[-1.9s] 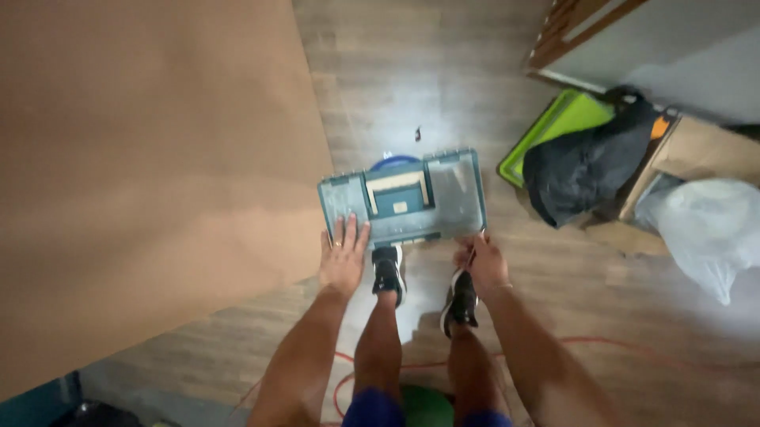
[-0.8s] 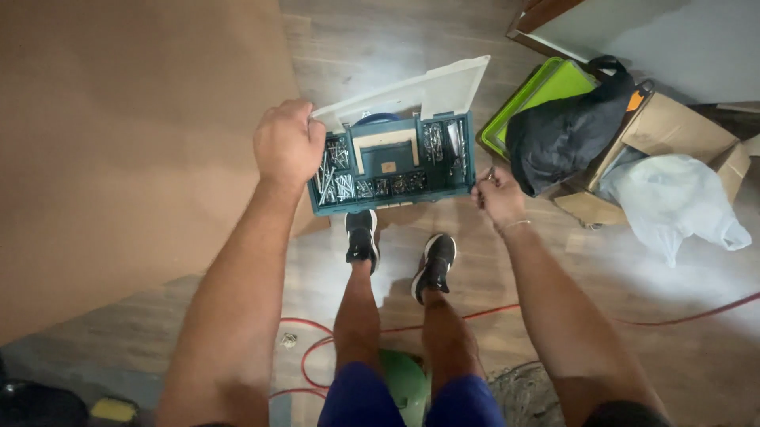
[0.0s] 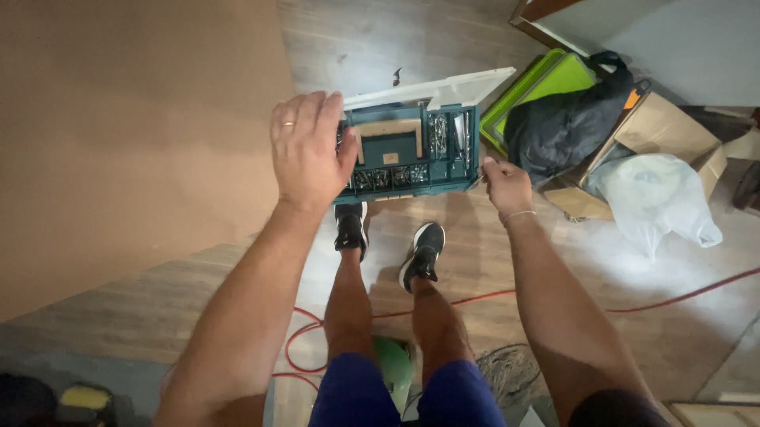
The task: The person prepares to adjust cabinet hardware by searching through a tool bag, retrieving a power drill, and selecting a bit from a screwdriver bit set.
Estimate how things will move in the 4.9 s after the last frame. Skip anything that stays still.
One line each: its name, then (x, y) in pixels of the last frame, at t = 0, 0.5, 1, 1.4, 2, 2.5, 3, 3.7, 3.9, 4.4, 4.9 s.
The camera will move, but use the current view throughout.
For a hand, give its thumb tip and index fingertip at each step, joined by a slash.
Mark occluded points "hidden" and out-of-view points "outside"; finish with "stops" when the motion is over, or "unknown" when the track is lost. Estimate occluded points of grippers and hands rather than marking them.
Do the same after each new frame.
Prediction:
translucent toolbox lid: (420, 91) (401, 90) (402, 94) (404, 94) (402, 95) (402, 98) (404, 99) (406, 92) (407, 95) (409, 105) (410, 106)
long steel drill bit: hidden hidden hidden hidden hidden (471, 162) (476, 130) (460, 149) (424, 155) (433, 157) (434, 155)
small thin metal bit: (484, 177) (469, 172) (453, 168) (446, 139) hidden hidden hidden hidden hidden hidden hidden
left hand: (351, 129)/(340, 96) (404, 144)/(391, 127) (404, 156)/(393, 135) (404, 156)/(394, 139) (406, 159)/(393, 139) (406, 161)/(393, 142) (406, 163)/(393, 143) (414, 158)/(406, 131) (408, 157)/(396, 135) (411, 158)/(397, 146) (407, 159)/(394, 157)
right hand: (487, 162)/(486, 179) (481, 143)/(475, 168) (456, 143)/(460, 166) (450, 112)/(458, 136) (481, 153)/(479, 151) (482, 178)/(466, 170) (487, 159)/(485, 162) (483, 147)/(466, 152) (449, 170)/(441, 168) (463, 159)/(465, 132) (473, 132)/(467, 122)

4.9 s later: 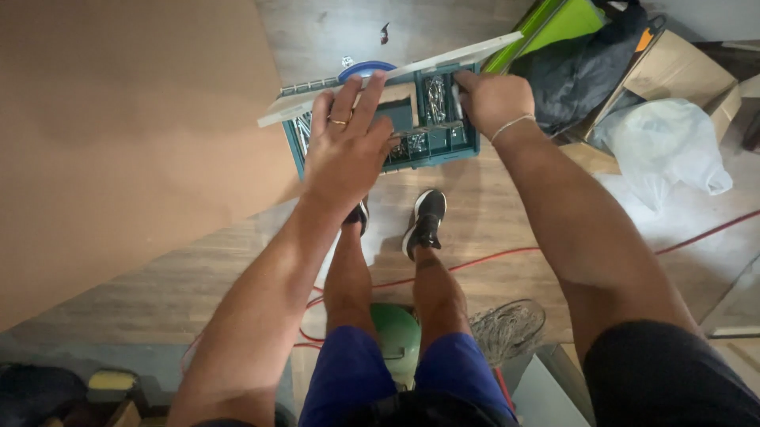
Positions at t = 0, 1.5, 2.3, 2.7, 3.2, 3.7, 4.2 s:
translucent toolbox lid: (394, 75) (397, 77) (398, 70) (400, 72) (399, 81) (387, 126) (387, 126)
long steel drill bit: (425, 129) (421, 142) (459, 110) (492, 144) (537, 191) (588, 245) outside
left hand: (396, 136)/(381, 136) (387, 131)/(381, 131) (395, 140)/(388, 107) (398, 138)/(391, 108) (399, 140)/(393, 113) (440, 250)/(435, 236) outside
right hand: (467, 95)/(460, 84) (432, 150)/(430, 137) (448, 110)/(453, 104) (432, 88)/(443, 95) (485, 85)/(487, 108) (636, 220)/(612, 220) outside

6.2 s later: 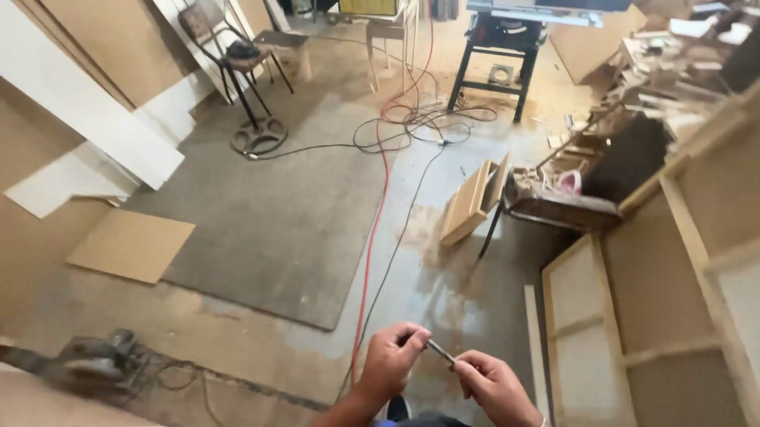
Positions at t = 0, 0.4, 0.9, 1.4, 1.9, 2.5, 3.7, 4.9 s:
long steel drill bit: (438, 350) (444, 193) (402, 67) (419, 23) outside outside hidden outside
left hand: (425, 331)/(428, 340) (442, 160)/(438, 169) (400, 48)/(399, 59) outside outside outside outside outside
right hand: (454, 363)/(452, 379) (445, 206)/(445, 210) (403, 79)/(407, 79) (421, 15)/(420, 18) outside outside outside outside

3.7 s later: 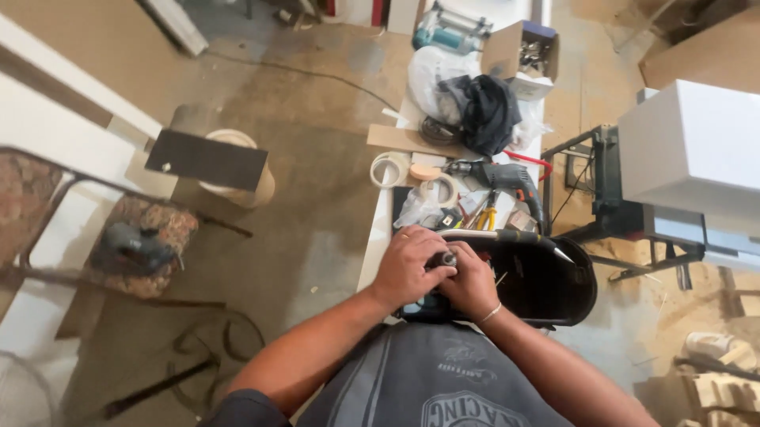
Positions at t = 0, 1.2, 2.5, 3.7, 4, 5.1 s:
long steel drill bit: hidden (592, 203) (556, 227) (524, 201) (526, 203) (570, 352)
orange corded power drill: (444, 270) (478, 305) (476, 318) (470, 314) (468, 315) (510, 336)
metal chuck key: hidden hidden (512, 312) (533, 263) (523, 277) hidden
left hand: (459, 270)/(447, 251) (526, 266)/(526, 254) (527, 275)/(521, 279) (507, 245)/(501, 261) (507, 249)/(504, 263) (587, 403)/(576, 381)
right hand: (437, 272)/(441, 255) (569, 219)/(552, 222) (517, 302)/(525, 326) (538, 267)/(533, 258) (528, 269)/(527, 262) outside/(638, 421)

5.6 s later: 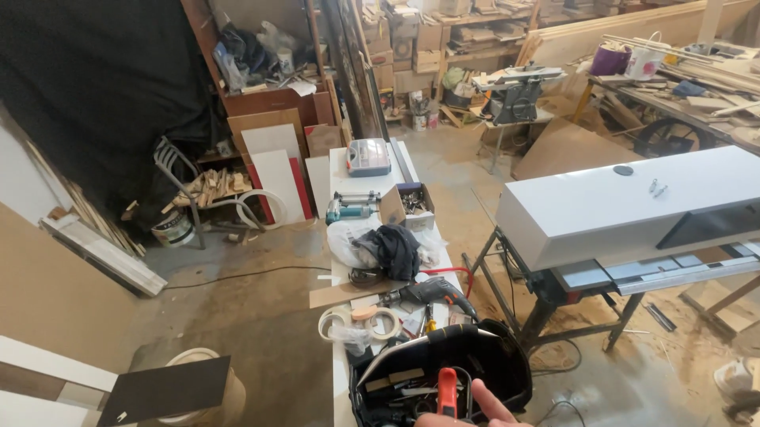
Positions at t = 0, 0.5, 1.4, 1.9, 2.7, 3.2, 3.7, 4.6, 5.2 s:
long steel drill bit: hidden hidden (436, 312) (435, 314) (473, 388) hidden hidden (460, 318) (451, 318)
orange corded power drill: hidden hidden (435, 423) (435, 422) (446, 414) (433, 409) (424, 405) (441, 423) (437, 419)
metal chuck key: hidden hidden (455, 355) (455, 359) hidden hidden hidden (472, 359) (459, 364)

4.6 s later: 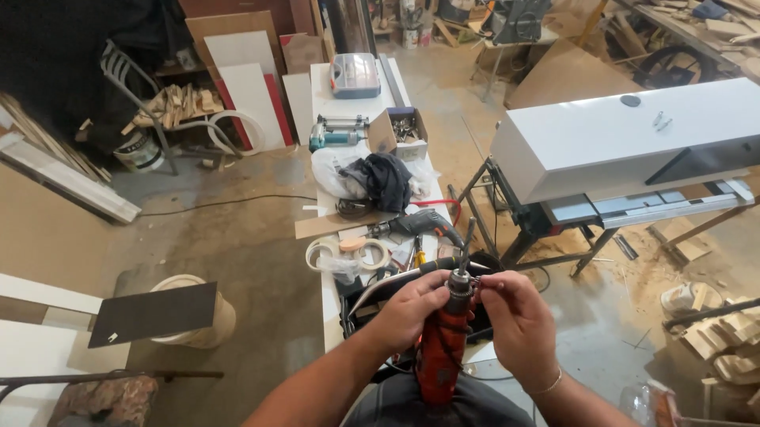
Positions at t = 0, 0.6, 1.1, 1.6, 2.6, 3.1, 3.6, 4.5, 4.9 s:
long steel drill bit: (467, 244) (458, 245) (501, 393) (482, 332) (450, 232) (259, 212) (189, 208) (374, 260) (379, 283)
orange corded power drill: (443, 344) (441, 341) (447, 329) (444, 329) (429, 316) (381, 258) (358, 277) (381, 322) (381, 322)
metal chuck key: (477, 285) (468, 290) hidden hidden hidden hidden hidden (429, 313) (420, 321)
left hand: (451, 287)/(467, 280) (453, 295)/(461, 284) (519, 406)/(502, 387) (503, 393)/(498, 412) (460, 251)/(456, 266) (285, 255)/(341, 253) (183, 243)/(261, 247) (395, 296)/(396, 297) (389, 306)/(389, 307)
right hand: (488, 289)/(484, 282) (476, 289)/(468, 278) unknown

